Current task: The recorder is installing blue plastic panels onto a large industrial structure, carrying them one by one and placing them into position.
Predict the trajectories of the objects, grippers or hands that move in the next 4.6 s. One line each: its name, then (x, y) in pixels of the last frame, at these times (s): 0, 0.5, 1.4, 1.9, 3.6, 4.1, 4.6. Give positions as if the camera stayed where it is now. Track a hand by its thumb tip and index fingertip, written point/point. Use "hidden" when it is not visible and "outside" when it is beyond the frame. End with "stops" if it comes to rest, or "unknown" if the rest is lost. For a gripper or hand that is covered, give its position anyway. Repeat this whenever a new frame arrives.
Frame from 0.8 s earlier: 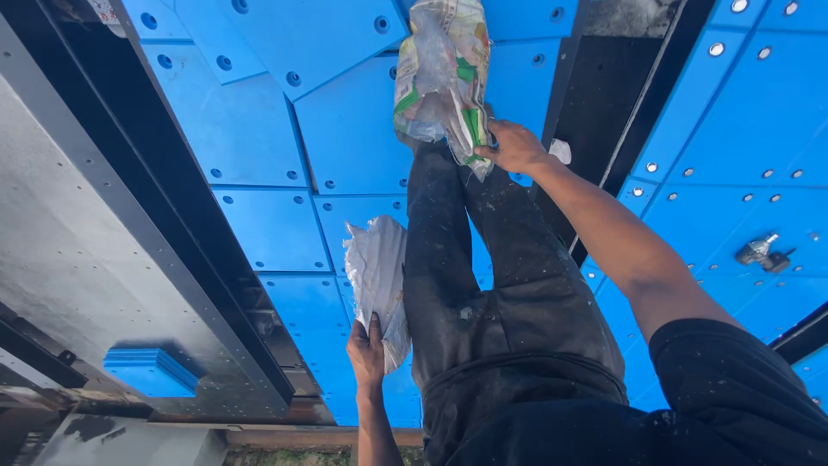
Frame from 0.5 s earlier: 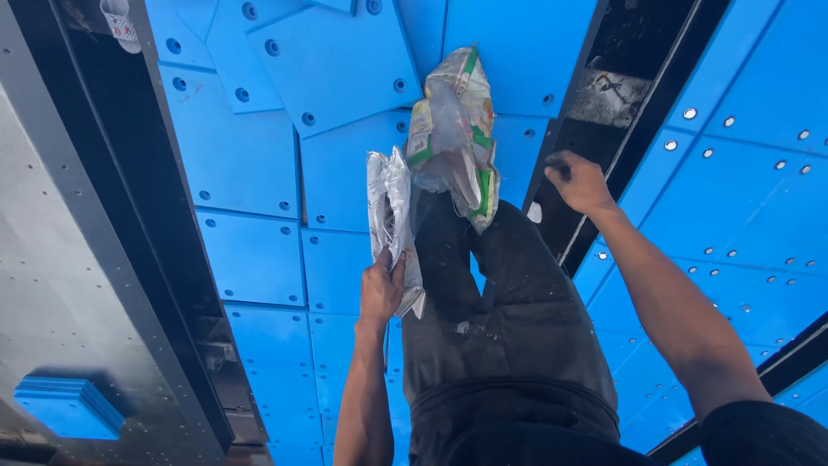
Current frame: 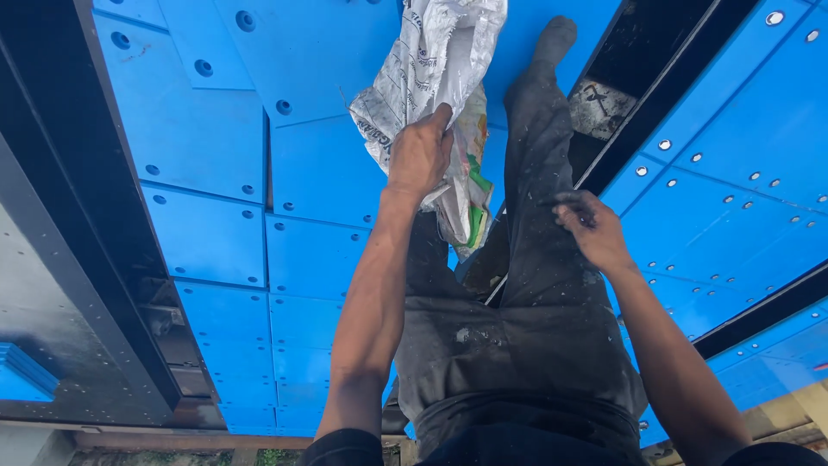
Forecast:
silver foil bag: (427, 75) (460, 27) outside stops
left hand: (450, 136)/(446, 124) (457, 122)/(451, 116) (466, 68)/(458, 71) outside outside unknown
right hand: (561, 209)/(561, 199) (787, 76)/(772, 69) (805, 143)/(783, 134) outside/(818, 39) outside unknown

